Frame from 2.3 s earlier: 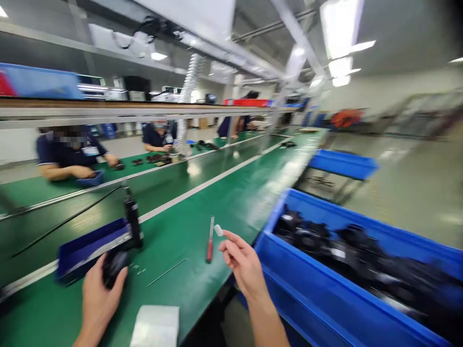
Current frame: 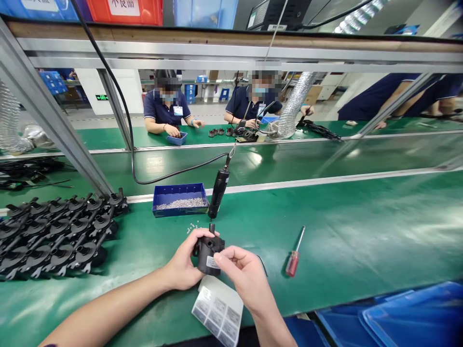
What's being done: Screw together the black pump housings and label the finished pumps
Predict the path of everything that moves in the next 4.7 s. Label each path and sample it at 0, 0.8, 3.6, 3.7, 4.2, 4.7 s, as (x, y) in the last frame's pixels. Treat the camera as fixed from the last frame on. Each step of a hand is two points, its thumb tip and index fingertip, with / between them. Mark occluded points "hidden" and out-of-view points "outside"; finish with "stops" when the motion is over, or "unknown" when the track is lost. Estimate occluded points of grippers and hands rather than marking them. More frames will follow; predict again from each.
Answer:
black pump housing: (91, 254) (91, 254) (101, 273) (121, 279) (195, 262) (195, 262)
left hand: (217, 266)/(214, 238) (218, 269)/(214, 240) (95, 277)/(105, 263) (118, 282)/(123, 268) (185, 227)/(191, 227) (186, 231)/(185, 231)

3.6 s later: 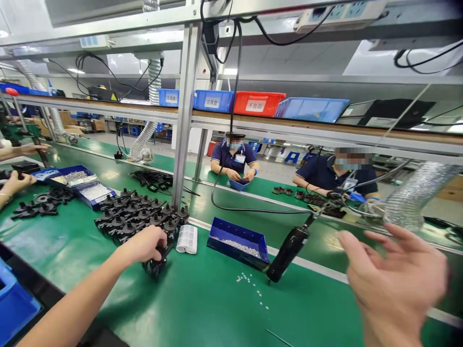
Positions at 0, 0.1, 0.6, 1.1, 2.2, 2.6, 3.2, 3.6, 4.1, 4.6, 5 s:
black pump housing: (156, 260) (167, 277) (240, 313) (240, 313) (247, 320) (251, 321) (252, 322) (253, 323) (251, 318) (245, 309) (245, 309)
black electric screwdriver: (288, 253) (288, 253) (288, 253) (282, 247) (284, 274) (274, 274) (270, 271) (272, 273) (271, 270) (303, 273) (281, 272)
left hand: (156, 259)/(165, 252) (170, 275)/(177, 266) (240, 264)/(246, 269) (235, 272)/(233, 271) (235, 309)/(230, 303) (249, 321)/(242, 313) (248, 321)/(245, 313) (248, 320)/(242, 310) (249, 298)/(244, 295) (231, 275)/(237, 283) (227, 273)/(231, 278)

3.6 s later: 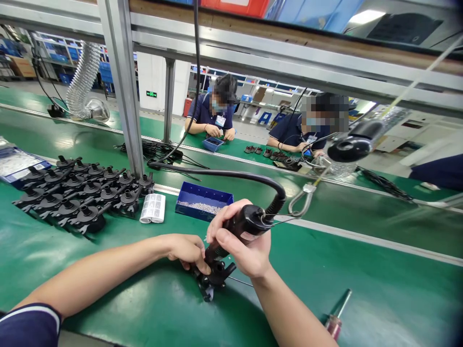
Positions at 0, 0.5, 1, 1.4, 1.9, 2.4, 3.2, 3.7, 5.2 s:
black pump housing: (213, 278) (212, 274) (208, 264) (208, 264) (208, 264) (212, 267) (213, 267) (214, 270) (200, 287)
black electric screwdriver: (233, 234) (233, 231) (261, 229) (241, 232) (240, 236) (237, 234) (231, 225) (227, 226) (320, 234)
left hand: (208, 278)/(204, 270) (211, 259)/(207, 255) (197, 238)/(203, 243) (193, 237)/(197, 240) (195, 260)/(194, 260) (210, 274)/(199, 269) (210, 271)/(203, 269) (208, 274)/(205, 269) (187, 269)/(179, 274)
right hand: (215, 230)/(225, 220) (209, 229)/(221, 218) (239, 212)/(251, 210) (231, 216)/(243, 213) (226, 220)/(238, 216) (221, 219)/(233, 214) (214, 210)/(222, 208) (205, 216)/(215, 207) (297, 217)/(321, 205)

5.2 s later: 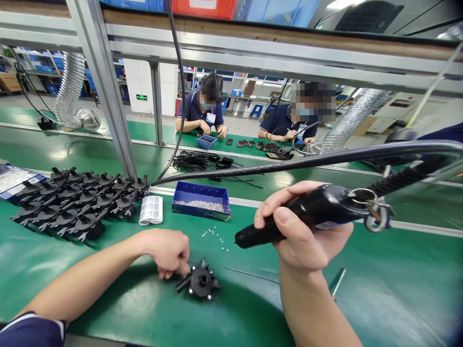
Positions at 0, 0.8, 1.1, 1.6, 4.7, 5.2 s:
black pump housing: (201, 282) (202, 282) (202, 282) (206, 279) hidden (205, 266)
black electric screwdriver: (297, 218) (295, 232) (309, 238) (311, 236) (225, 234) (247, 233)
left hand: (187, 266)/(179, 272) (205, 249)/(206, 255) (219, 258)/(216, 263) (199, 257)/(193, 259) unknown
right hand: (272, 205)/(291, 192) (269, 227)/(283, 208) (280, 235)/(293, 211) (277, 232)/(295, 212) (204, 236)/(213, 218) (226, 223)/(240, 216)

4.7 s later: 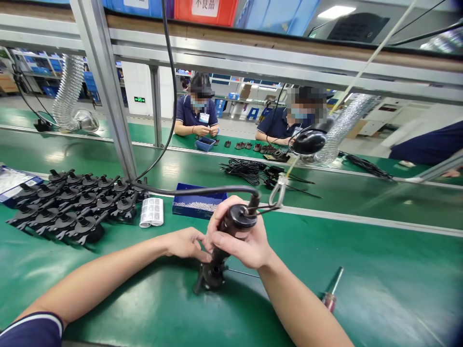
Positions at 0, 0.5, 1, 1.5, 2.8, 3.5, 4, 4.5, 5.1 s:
black pump housing: hidden (210, 266) (210, 266) (208, 268) (222, 265) (220, 258) (216, 253) (218, 256) (223, 247)
black electric screwdriver: (229, 234) (252, 233) (238, 231) (232, 236) (230, 225) (243, 223) (231, 227) (228, 225) (252, 214)
right hand: (209, 236)/(217, 219) (231, 223)/(245, 216) (224, 215)/(236, 211) (217, 224)/(229, 219) (207, 215)/(219, 211) (224, 214)/(240, 207) (204, 232)/(216, 222) (201, 223)/(211, 221) (232, 204)/(241, 202)

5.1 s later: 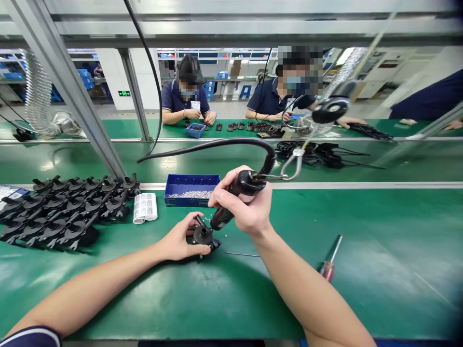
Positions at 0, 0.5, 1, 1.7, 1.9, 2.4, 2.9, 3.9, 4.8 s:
black pump housing: (203, 238) (205, 238) (205, 237) (204, 239) (203, 240) (200, 236) (201, 237) (210, 253) (209, 255)
black electric screwdriver: (234, 199) (234, 193) (230, 202) (233, 196) (233, 202) (224, 214) (223, 215) (212, 209) (227, 204)
left hand: (212, 253)/(206, 220) (213, 253)/(209, 222) (215, 253)/(212, 220) (212, 252)/(211, 221) (209, 253)/(210, 220) (210, 253)/(215, 224) (210, 254)/(211, 222) (218, 274)/(218, 239) (213, 286)/(215, 227)
right hand: (212, 191)/(222, 187) (213, 188)/(224, 184) (207, 203)/(221, 204) (207, 194)/(219, 190) (204, 199)/(217, 195) (199, 229)/(208, 218) (198, 219)/(209, 215) (193, 212)/(201, 209) (199, 192)/(213, 192)

